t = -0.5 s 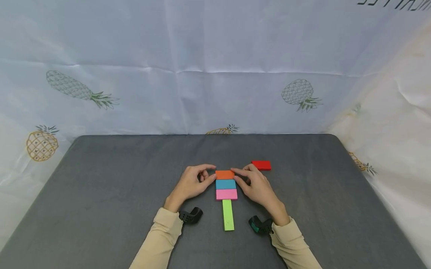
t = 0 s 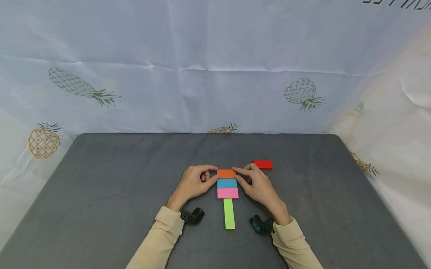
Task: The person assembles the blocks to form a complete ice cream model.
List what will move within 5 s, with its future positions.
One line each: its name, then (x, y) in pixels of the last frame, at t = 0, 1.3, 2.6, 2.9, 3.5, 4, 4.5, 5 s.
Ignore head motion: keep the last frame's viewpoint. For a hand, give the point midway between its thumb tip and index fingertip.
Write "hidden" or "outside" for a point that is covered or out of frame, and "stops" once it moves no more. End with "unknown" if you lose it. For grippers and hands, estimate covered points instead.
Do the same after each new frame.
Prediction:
red rectangular block: (263, 164) (263, 164) (263, 164) (263, 164) (262, 164) (259, 163) (247, 164) (243, 164)
right hand: (234, 175) (245, 172) (265, 166) (267, 166) (266, 167) (263, 166) (250, 166) (246, 167)

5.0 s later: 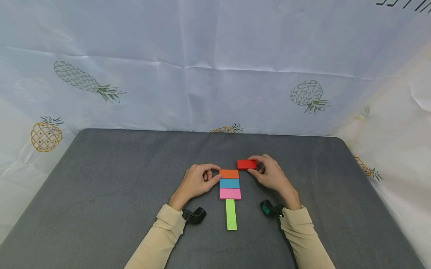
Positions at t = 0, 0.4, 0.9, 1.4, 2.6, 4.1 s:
red rectangular block: (247, 164) (245, 165) (243, 165) (241, 165) (236, 165) (229, 165)
right hand: (249, 167) (248, 168) (245, 167) (249, 166) (245, 167) (237, 167)

